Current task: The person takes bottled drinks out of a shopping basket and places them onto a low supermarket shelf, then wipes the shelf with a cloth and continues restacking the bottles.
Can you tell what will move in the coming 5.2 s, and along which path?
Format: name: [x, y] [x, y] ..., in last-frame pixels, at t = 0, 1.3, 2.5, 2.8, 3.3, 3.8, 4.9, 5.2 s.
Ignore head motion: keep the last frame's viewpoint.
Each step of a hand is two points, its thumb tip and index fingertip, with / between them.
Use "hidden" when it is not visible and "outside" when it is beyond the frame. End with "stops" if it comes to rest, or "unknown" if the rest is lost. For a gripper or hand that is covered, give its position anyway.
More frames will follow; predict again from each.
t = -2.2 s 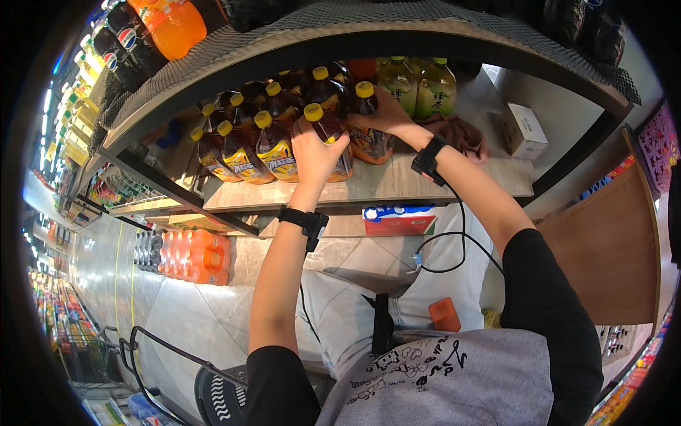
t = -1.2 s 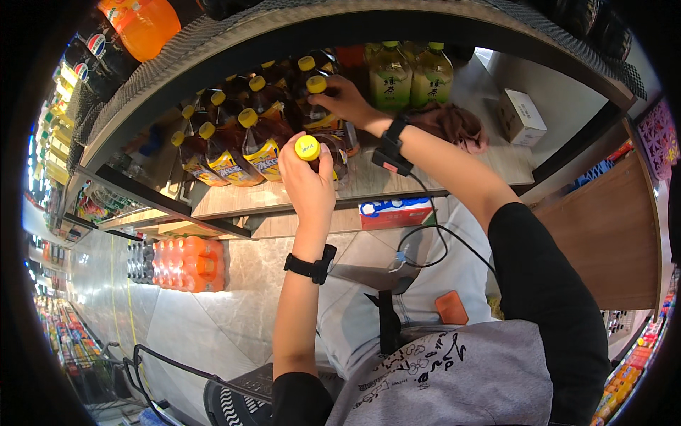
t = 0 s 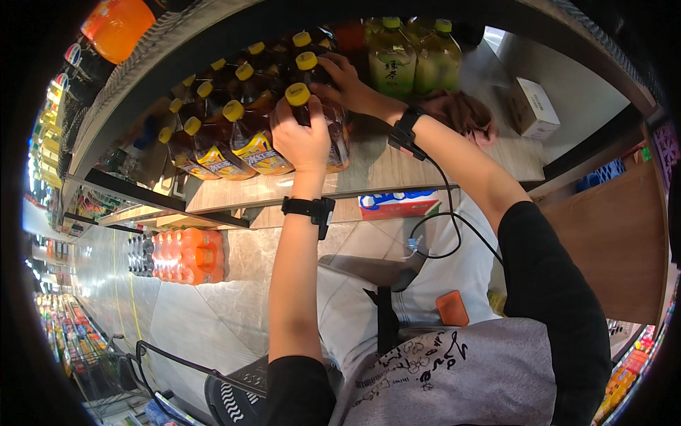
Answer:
yellow-capped iced tea bottle: [318, 133] [305, 146] [305, 148] [293, 155] [302, 150] [304, 146] [319, 175] [319, 175]
yellow-capped iced tea bottle: [318, 85] [297, 93] [297, 93] [297, 93] [297, 93] [297, 93] hidden hidden
yellow-capped iced tea bottle: [186, 154] [186, 154] [186, 154] [178, 173] [184, 173] [189, 173] [205, 226] [205, 226]
left hand: [315, 98]/[294, 97] [307, 139]/[272, 122] [189, 147]/[188, 146] [173, 161]/[154, 158] [168, 158]/[162, 153] [166, 158]/[159, 153] outside [277, 413]/[276, 408]
right hand: [313, 93]/[313, 59] [309, 176]/[311, 164] [307, 180]/[325, 111] [291, 188]/[294, 131] [300, 182]/[301, 138] [300, 176]/[299, 142] [353, 232]/[364, 185] [375, 267]/[372, 232]

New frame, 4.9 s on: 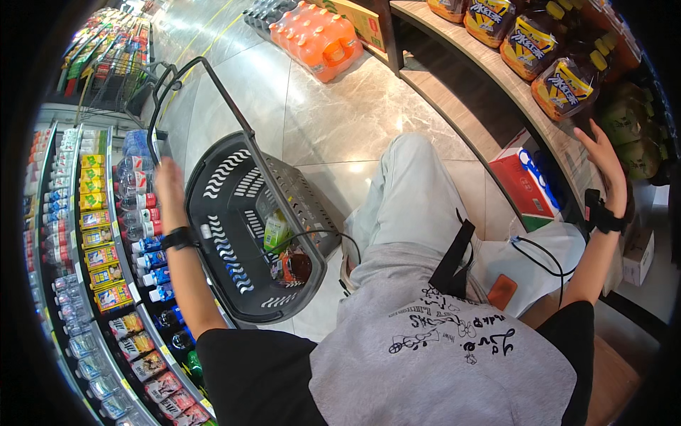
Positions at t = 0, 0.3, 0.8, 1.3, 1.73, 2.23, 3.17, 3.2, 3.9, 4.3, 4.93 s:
yellow-capped iced tea bottle: hidden hidden [279, 210] [254, 216] [266, 243] [589, 195] [620, 197] [618, 198] [611, 197] [621, 203] [616, 209]
left hand: [163, 160]/[164, 160] [263, 204]/[265, 199] [296, 193]/[295, 188] [238, 204]/[227, 201] [170, 206]/[138, 179] [620, 161]/[621, 119] [650, 175]/[650, 151] [650, 178]/[649, 156] [639, 148]/[633, 157] [633, 193]/[620, 152] [633, 203]/[620, 165]
right hand: [577, 129]/[590, 121] [582, 161]/[585, 145] [565, 156]/[568, 131] [517, 153]/[509, 107] [411, 270]/[391, 149] [574, 226]/[582, 155] [596, 225]/[615, 156] [599, 231]/[609, 156] [600, 223]/[615, 176] [601, 244]/[629, 187] [597, 249]/[621, 188]

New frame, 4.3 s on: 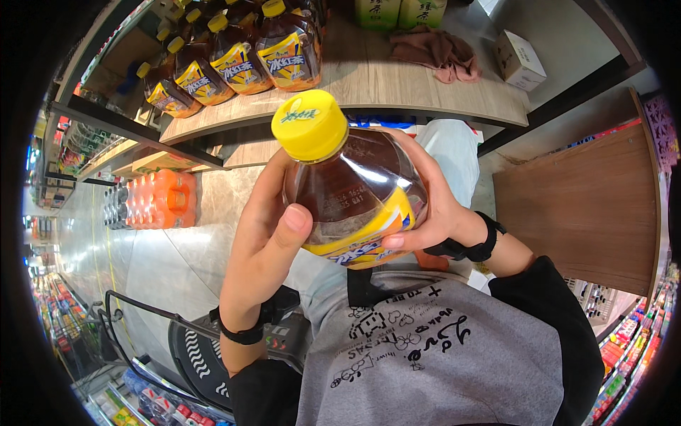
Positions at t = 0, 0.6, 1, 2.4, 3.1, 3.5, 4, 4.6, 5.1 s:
yellow-capped iced tea bottle: [167, 93] [167, 93] [167, 93] [167, 93] [167, 93] [167, 93] [167, 93] [155, 102] [142, 105]
yellow-capped iced tea bottle: [351, 190] [355, 202] [342, 190] [316, 195] [134, 284] [83, 196] [93, 121] [98, 101] [104, 98]
left hand: [304, 210]/[300, 139] [318, 217]/[312, 153] [303, 200]/[300, 144] [350, 257]/[251, 139] [175, 301]/[102, 258] [98, 202]/[64, 196] [105, 121]/[79, 124] [107, 100]/[87, 105] [109, 84]/[91, 89]
right hand: [381, 252]/[367, 133] [388, 255]/[369, 140] [376, 238]/[357, 129] [341, 257]/[326, 122] [170, 332]/[100, 239] [102, 207]/[78, 171] [137, 76]/[134, 65] [129, 102]/[133, 88] [132, 95]/[123, 90]

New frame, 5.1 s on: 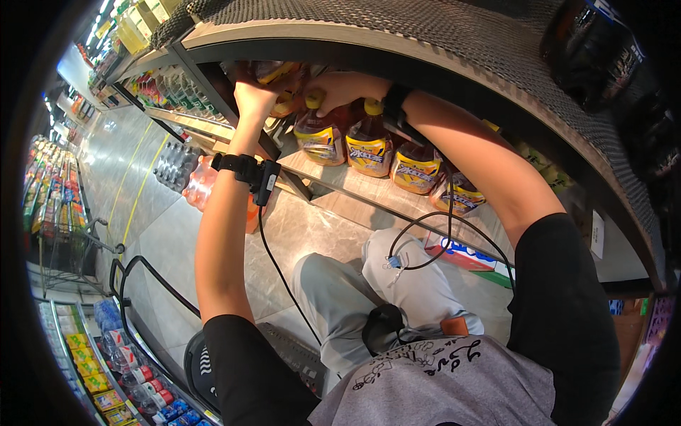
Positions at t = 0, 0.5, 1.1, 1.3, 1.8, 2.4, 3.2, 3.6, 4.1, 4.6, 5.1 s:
yellow-capped iced tea bottle: [277, 85] [278, 86] [290, 140] [302, 144] [310, 141] [322, 126] [321, 129] [325, 123] stops
pinkish-brown cloth: hidden hidden hidden hidden hidden hidden hidden hidden [548, 207] [420, 250] [288, 148]
left hand: [294, 75]/[259, 55] [296, 93]/[248, 73] [300, 155]/[274, 117] [308, 161]/[292, 115] [309, 154]/[294, 113] [321, 139]/[320, 113] [338, 152]/[303, 121] [332, 153]/[306, 114] [383, 243]/[377, 206] [447, 345]/[430, 277] [288, 156]/[274, 139]
right hand: [321, 117]/[305, 96] [318, 102]/[317, 95] [324, 120]/[290, 97] [300, 139]/[282, 112] [297, 123]/[302, 106] [312, 106]/[312, 88] [313, 111]/[321, 92] [362, 118]/[351, 90] [555, 228]/[574, 204] [439, 296]/[449, 246] [303, 111]/[303, 89]

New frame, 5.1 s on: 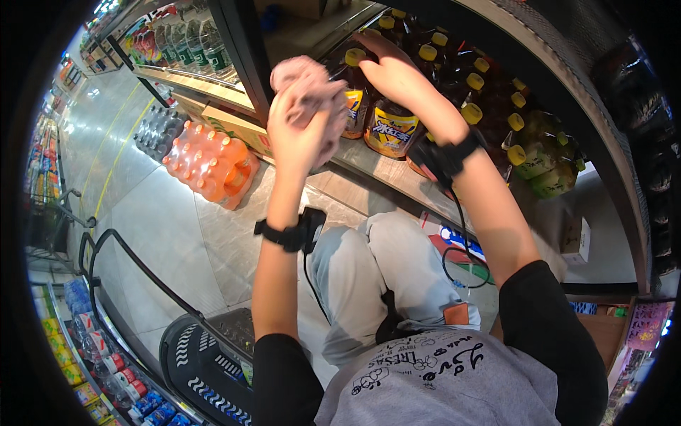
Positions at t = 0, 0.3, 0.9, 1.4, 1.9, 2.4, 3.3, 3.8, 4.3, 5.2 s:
yellow-capped iced tea bottle: [350, 98] [341, 94] [349, 97] [358, 98] [351, 100] [348, 96] [342, 116] [348, 113] [345, 110] [347, 107]
pinkish-brown cloth: [312, 104] [324, 123] [333, 120] [340, 100] [332, 106] [343, 133] [319, 93] [312, 134] [315, 147] [350, 105]
left hand: [326, 106]/[312, 85] [327, 123]/[318, 107] [336, 118]/[325, 104] [338, 96]/[337, 79] [333, 109]/[325, 97] [337, 145]/[346, 128] [308, 68]/[312, 69] [307, 116]/[310, 113] [315, 123]/[312, 118] [344, 110]/[342, 83]
right hand: [353, 59]/[353, 38] [339, 57]/[336, 49] [348, 63]/[341, 53] [352, 62]/[347, 48] [349, 67]/[342, 53] [345, 63]/[337, 52] [341, 81]/[330, 72] [349, 82]/[340, 77] [344, 80]/[336, 71] [341, 69]/[342, 58]

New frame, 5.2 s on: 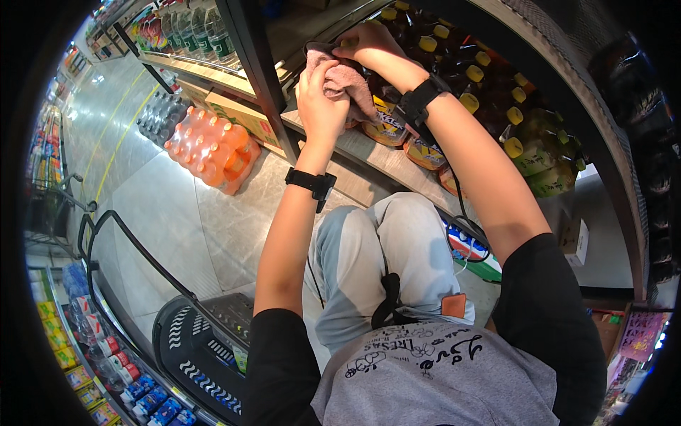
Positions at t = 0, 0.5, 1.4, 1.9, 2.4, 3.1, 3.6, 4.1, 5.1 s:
yellow-capped iced tea bottle: [343, 89] [345, 92] [343, 80] [349, 84] [351, 85] [343, 84] [337, 91] [339, 83] [346, 76]
pinkish-brown cloth: [343, 85] [329, 90] [328, 108] [340, 89] [344, 84] [325, 99] [332, 78] [324, 94] [341, 115]
left hand: [337, 90]/[335, 64] [326, 76]/[321, 55] [325, 107]/[320, 97] [344, 96]/[329, 65] [348, 86]/[327, 64] [318, 83]/[307, 68] [315, 76]/[312, 47] [323, 102]/[308, 81] [332, 105]/[320, 75]
right hand: [335, 51]/[338, 40] [336, 57]/[332, 42] [329, 54]/[347, 29] [337, 51]/[355, 29] [336, 54]/[355, 31] [331, 58]/[334, 33] [324, 50]/[344, 40] [332, 50]/[328, 39] [337, 48]/[351, 40]

